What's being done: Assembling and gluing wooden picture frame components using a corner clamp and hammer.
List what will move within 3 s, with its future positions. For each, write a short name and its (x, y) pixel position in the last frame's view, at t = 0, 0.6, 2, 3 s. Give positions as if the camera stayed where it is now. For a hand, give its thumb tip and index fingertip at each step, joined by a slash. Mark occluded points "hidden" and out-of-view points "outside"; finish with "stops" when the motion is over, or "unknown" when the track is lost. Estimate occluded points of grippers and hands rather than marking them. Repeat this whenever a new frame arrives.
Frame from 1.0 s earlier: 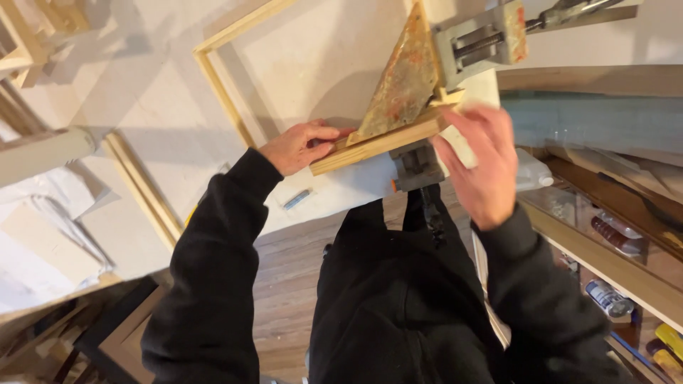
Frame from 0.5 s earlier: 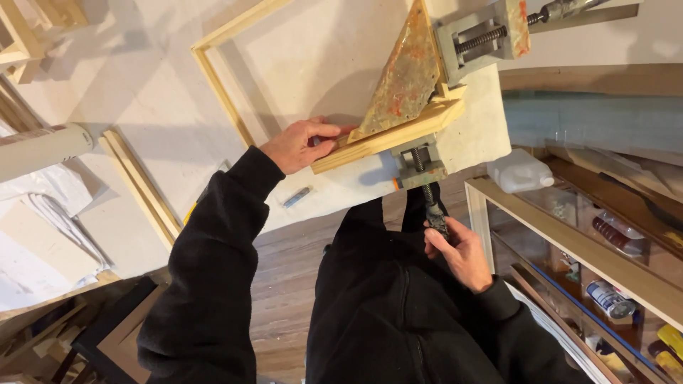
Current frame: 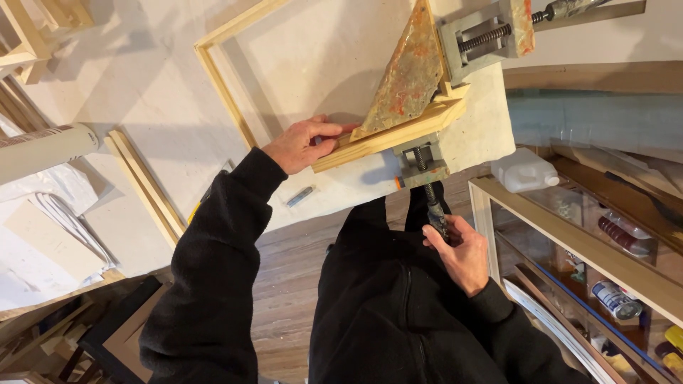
black clamp screw handle: (439, 220) (436, 219) (449, 284) (449, 284)
left hand: (337, 142)/(353, 126) (350, 139)/(363, 117) (424, 174)/(429, 157) (456, 172)/(459, 147)
right hand: (426, 230)/(432, 219) (447, 217)/(426, 215) (532, 132)/(521, 104) (417, 13)/(436, 8)

